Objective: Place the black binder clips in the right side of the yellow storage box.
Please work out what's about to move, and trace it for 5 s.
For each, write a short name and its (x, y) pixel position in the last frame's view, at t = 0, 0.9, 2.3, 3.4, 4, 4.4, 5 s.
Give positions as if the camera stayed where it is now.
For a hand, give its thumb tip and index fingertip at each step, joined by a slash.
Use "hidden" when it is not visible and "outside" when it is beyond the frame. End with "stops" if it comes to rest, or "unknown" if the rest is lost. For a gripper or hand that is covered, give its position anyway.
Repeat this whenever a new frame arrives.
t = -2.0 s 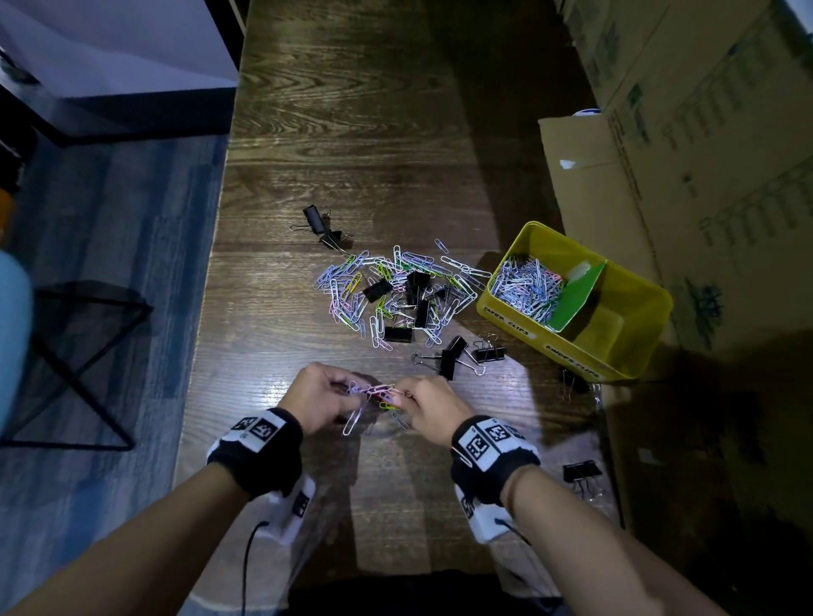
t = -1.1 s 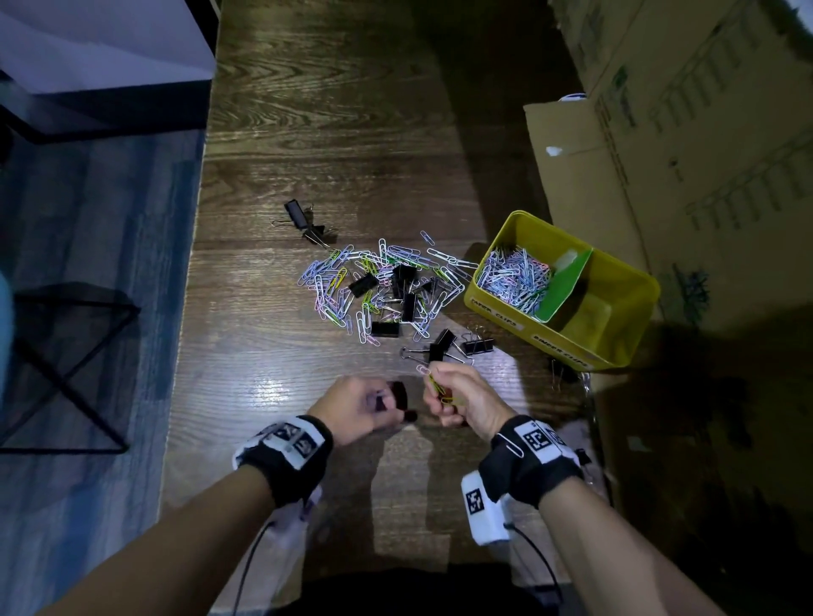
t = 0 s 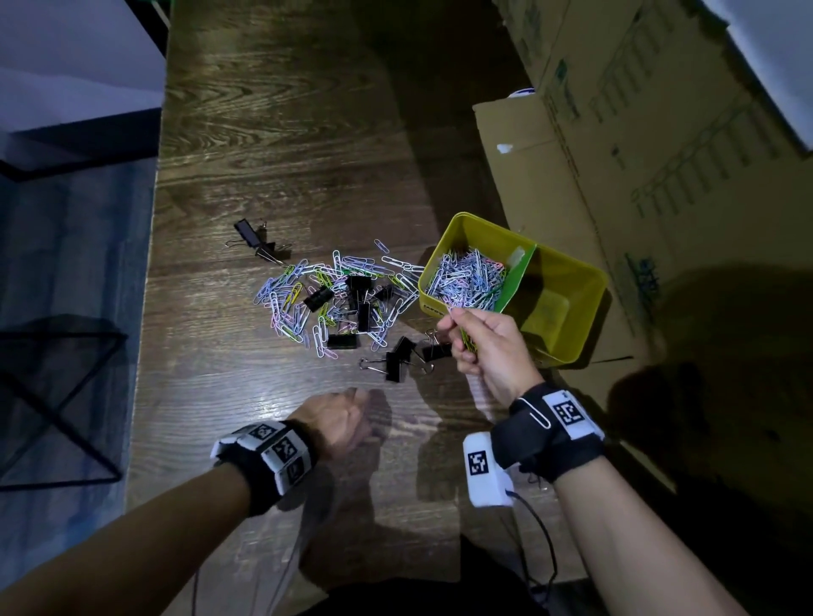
black binder clip: (358, 288) (358, 288) (341, 304) (228, 262) stops
black binder clip: (342, 340) (342, 340) (342, 340) (332, 348) (296, 323) (241, 295) (235, 283)
left hand: (366, 416)/(363, 405) (327, 276)/(337, 263) (349, 317)/(350, 302) (329, 350)/(322, 334) (292, 330)/(295, 326) (235, 306)/(237, 294) (301, 311)/(299, 287)
right hand: (453, 311)/(440, 328) (398, 293)/(384, 274) (369, 324)/(365, 308) (426, 356)/(445, 333) (380, 339)/(372, 317) (366, 366)/(368, 338) (356, 335)/(358, 304)

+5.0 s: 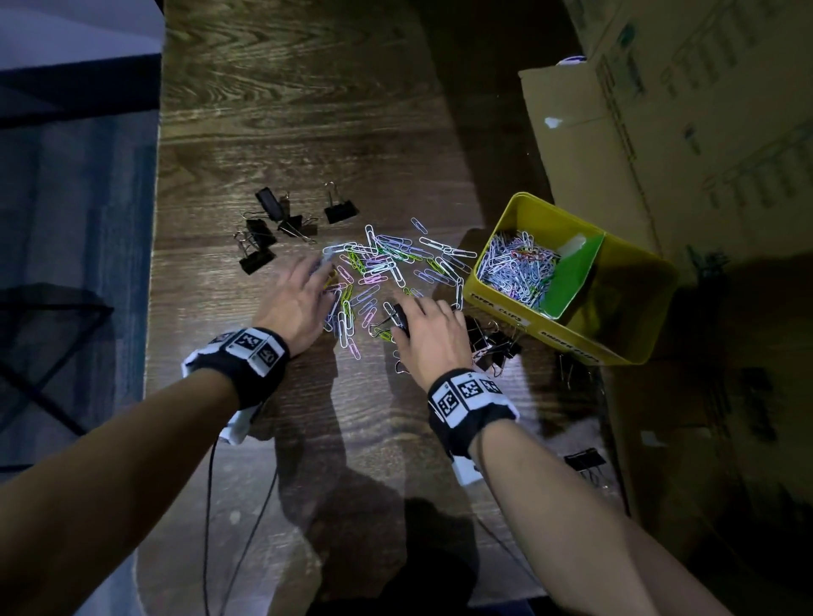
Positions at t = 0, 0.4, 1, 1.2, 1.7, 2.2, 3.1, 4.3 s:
large bunch of colored paper clips: (384, 272) (397, 270) (415, 284) (404, 296) (369, 316) (381, 327) (380, 372) (367, 380)
left hand: (333, 295)/(328, 267) (361, 292)/(361, 255) (430, 282)/(443, 252) (434, 289)/(443, 260) (407, 335)/(429, 308) (395, 311)/(404, 280) (388, 334)/(394, 298) (342, 388)/(348, 364)
right hand: (396, 324)/(397, 290) (404, 361)/(392, 337) (463, 400)/(462, 367) (436, 384)/(433, 340) (474, 390)/(478, 374) (425, 330)/(425, 281) (386, 421)/(397, 350) (396, 389)/(391, 373)

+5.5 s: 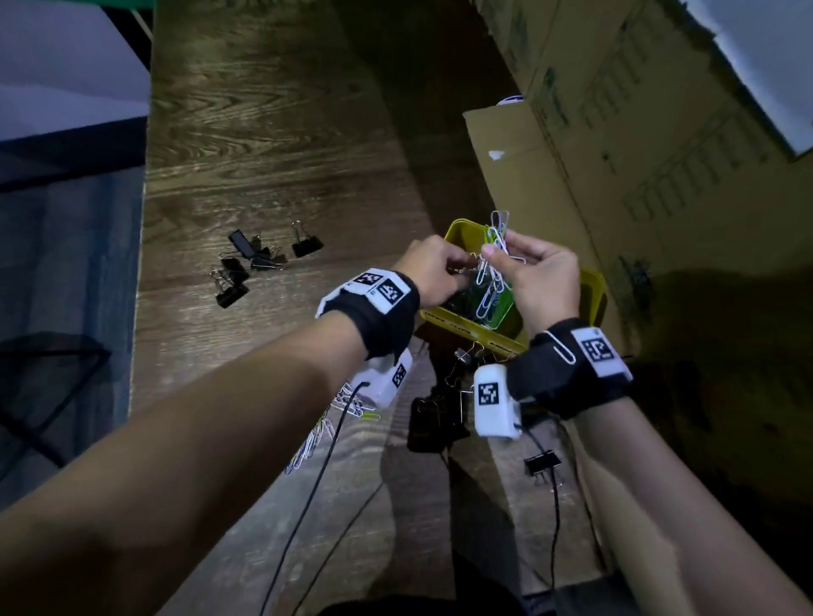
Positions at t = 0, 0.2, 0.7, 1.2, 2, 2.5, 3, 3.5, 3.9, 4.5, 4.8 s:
bunch of colored paper clips: (324, 429) (324, 429) (314, 422) (288, 427) (294, 425) (332, 389) (477, 258) (455, 269) hidden hidden hidden
left hand: (468, 277)/(477, 264) (435, 261)/(452, 261) (338, 401)/(351, 369) (308, 456)/(302, 397) (313, 424)/(316, 415) (316, 377)/(313, 368) (473, 274)/(472, 270) (365, 312)/(383, 299) (334, 434)/(342, 402) (327, 449)/(336, 381) (325, 431)/(337, 411)
right hand: (481, 247)/(498, 230) (475, 251)/(482, 237) (398, 297)/(392, 280) (320, 472)/(345, 385) (343, 422)/(345, 405) (376, 394)/(381, 376) (479, 268)/(492, 250) (447, 279)/(462, 250) (362, 422)/(361, 411) (340, 459)/(351, 387) (350, 441)/(347, 432)

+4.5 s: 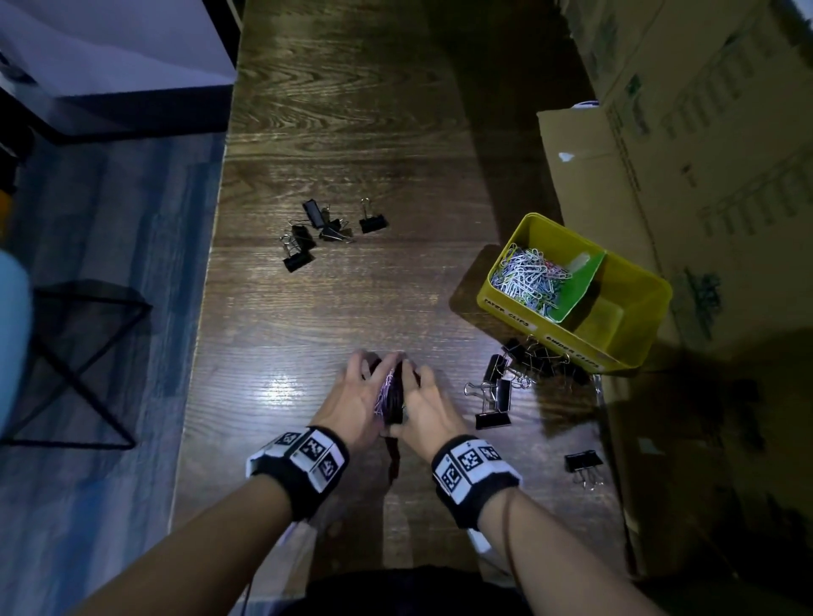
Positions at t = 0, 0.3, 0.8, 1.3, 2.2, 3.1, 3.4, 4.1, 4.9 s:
bunch of pink and white paper clips: (386, 396) (385, 404) (381, 405) (468, 341) (532, 257) hidden hidden hidden hidden
few pink paper clips: hidden hidden hidden (381, 408) (381, 408) (379, 417) hidden hidden (478, 306)
left hand: (376, 417)/(391, 354) (377, 399)/(388, 383) (373, 405)/(372, 401) (401, 318)/(403, 312) (457, 264)/(463, 267) (359, 458)/(368, 435) (358, 440)/(366, 423) (368, 426)/(369, 411) (465, 309)/(472, 310)
right hand: (388, 428)/(404, 362) (399, 413)/(395, 405) (400, 411)/(393, 403) (456, 355)/(462, 334) (521, 255)/(536, 230) (409, 427)/(393, 421) (411, 427)/(398, 420) (405, 421)/(395, 414) (524, 298)/(526, 293)

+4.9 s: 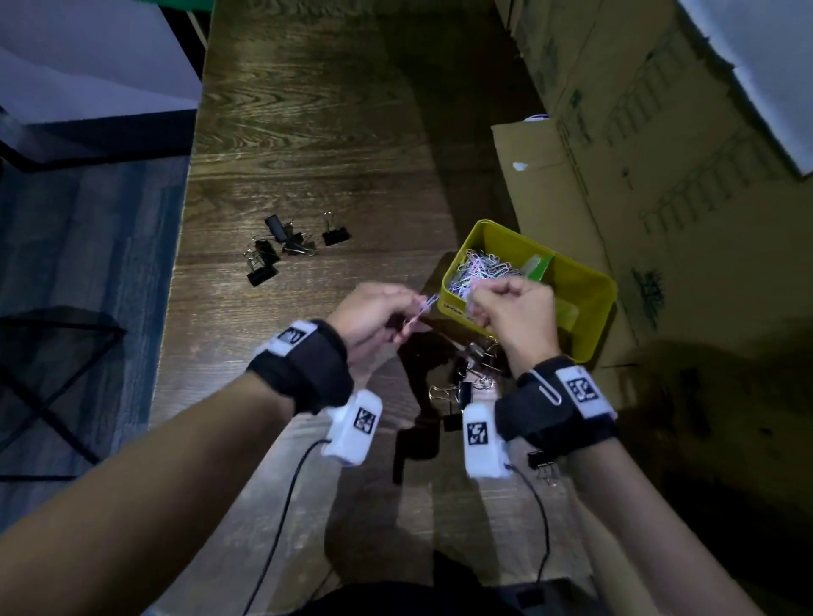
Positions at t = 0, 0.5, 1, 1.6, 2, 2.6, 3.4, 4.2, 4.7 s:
few pink paper clips: (424, 309) (504, 261) hidden hidden hidden hidden hidden hidden hidden
black binder clip: (296, 244) (296, 244) (296, 244) (296, 244) (296, 244) (318, 248) hidden hidden hidden
black binder clip: (262, 274) (262, 274) (262, 274) (262, 274) (262, 274) hidden hidden (297, 329) (344, 359)
black binder clip: (541, 458) (541, 458) (547, 456) (501, 405) hidden hidden hidden hidden hidden
left hand: (416, 313)/(422, 314) (486, 272)/(497, 266) (479, 434)/(533, 388) (440, 427)/(453, 387) (292, 281)/(265, 251) (334, 260)/(320, 215) (302, 291)/(286, 253) (295, 331)/(303, 314) (362, 363)/(335, 351)
right hand: (471, 300)/(470, 295) (520, 275)/(513, 252) (544, 471)/(552, 438) (494, 405)/(538, 363) (416, 348)/(414, 326) (347, 263)/(328, 233) (388, 367)/(390, 334) (436, 339)/(426, 327) (413, 370)/(422, 366)

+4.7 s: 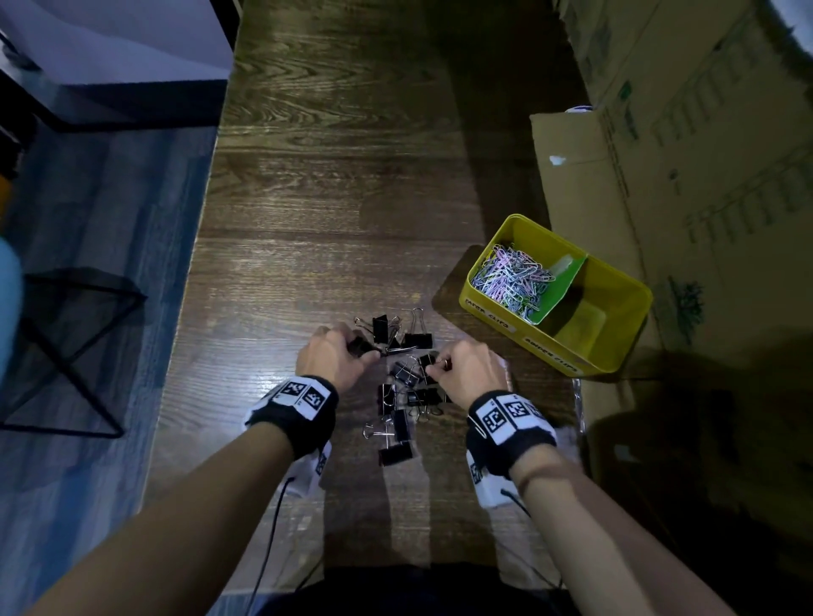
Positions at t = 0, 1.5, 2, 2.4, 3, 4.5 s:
yellow storage box: (555, 296) (553, 297) (485, 266) stops
black binder clip: (449, 387) (449, 387) (449, 387) (449, 387) (491, 349) (542, 282)
black binder clip: (380, 329) (380, 329) (380, 329) (381, 340) (335, 322) (495, 274)
left hand: (378, 352)/(351, 337) (578, 277)/(587, 280) (372, 310)/(376, 300) (401, 351)/(393, 349) (344, 275)/(344, 305) (512, 248)/(517, 253)
right hand: (430, 364)/(439, 360) (607, 335)/(622, 312) (549, 307)/(551, 279) (463, 371)/(461, 346) (492, 364)/(497, 349) (564, 259)/(545, 262)

